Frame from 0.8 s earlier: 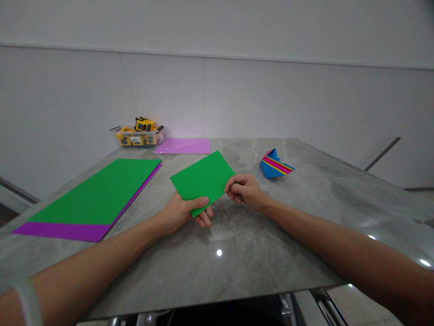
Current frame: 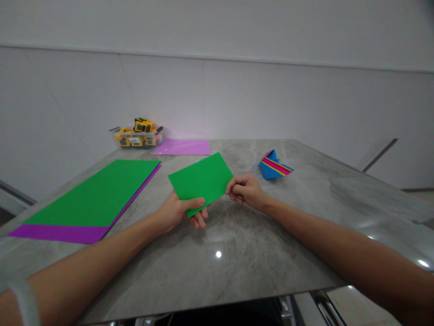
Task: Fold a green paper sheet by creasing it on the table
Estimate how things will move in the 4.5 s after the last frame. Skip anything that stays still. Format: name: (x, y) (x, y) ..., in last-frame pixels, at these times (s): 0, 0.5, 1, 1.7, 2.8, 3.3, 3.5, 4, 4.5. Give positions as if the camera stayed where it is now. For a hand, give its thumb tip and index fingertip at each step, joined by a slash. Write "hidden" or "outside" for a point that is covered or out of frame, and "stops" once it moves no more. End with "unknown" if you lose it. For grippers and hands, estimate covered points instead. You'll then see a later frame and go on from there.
small folded green paper: (201, 182) (201, 182) (201, 184) (203, 177) (218, 176) (200, 172) (207, 198) (212, 220) (211, 221)
left hand: (208, 203)/(207, 212) (207, 203)/(204, 214) (207, 203)/(204, 214) (206, 192)/(203, 203) (211, 195)/(209, 221) (186, 178)/(185, 173) (190, 179)/(186, 184) (200, 187)/(197, 202) (195, 188)/(192, 203)
right hand: (232, 191)/(227, 193) (235, 191)/(232, 195) (236, 190)/(233, 194) (236, 182)/(232, 184) (218, 208)/(212, 212) (242, 168)/(241, 167) (238, 172)/(227, 177) (219, 199)/(223, 210) (218, 201)/(224, 212)

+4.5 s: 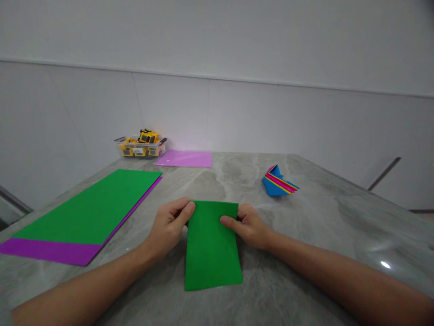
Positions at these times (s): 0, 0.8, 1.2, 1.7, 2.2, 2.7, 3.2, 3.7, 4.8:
small folded green paper: (213, 244) (208, 251) (211, 252) (221, 224) (218, 214) (206, 242) (211, 251) (210, 246) (213, 224)
left hand: (198, 206)/(194, 222) (189, 207)/(186, 220) (191, 206)/(187, 220) (207, 215)/(195, 231) (206, 210)/(202, 223) (198, 196)/(196, 216) (197, 194)/(187, 224) (193, 192)/(184, 225) (208, 215)/(206, 224)
right hand: (221, 221)/(227, 232) (220, 227)/(227, 240) (223, 227)/(224, 239) (231, 203)/(228, 213) (231, 197)/(232, 212) (215, 221)/(228, 240) (218, 223)/(225, 237) (217, 219)/(229, 238) (223, 208)/(229, 224)

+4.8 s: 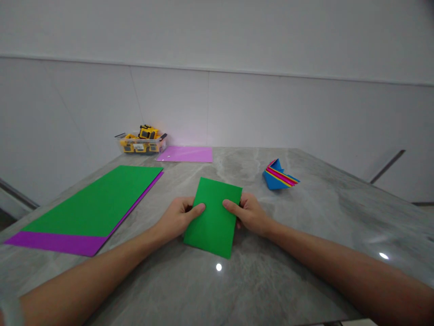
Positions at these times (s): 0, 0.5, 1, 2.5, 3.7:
small folded green paper: (214, 216) (207, 224) (205, 222) (210, 255) (214, 252)
left hand: (209, 208)/(207, 217) (204, 204)/(200, 212) (202, 194)/(192, 215) (206, 228)/(180, 238) (202, 198)/(184, 217)
right hand: (223, 201)/(230, 217) (233, 193)/(233, 219) (230, 196)/(234, 218) (220, 209)/(230, 226) (235, 218)/(246, 232)

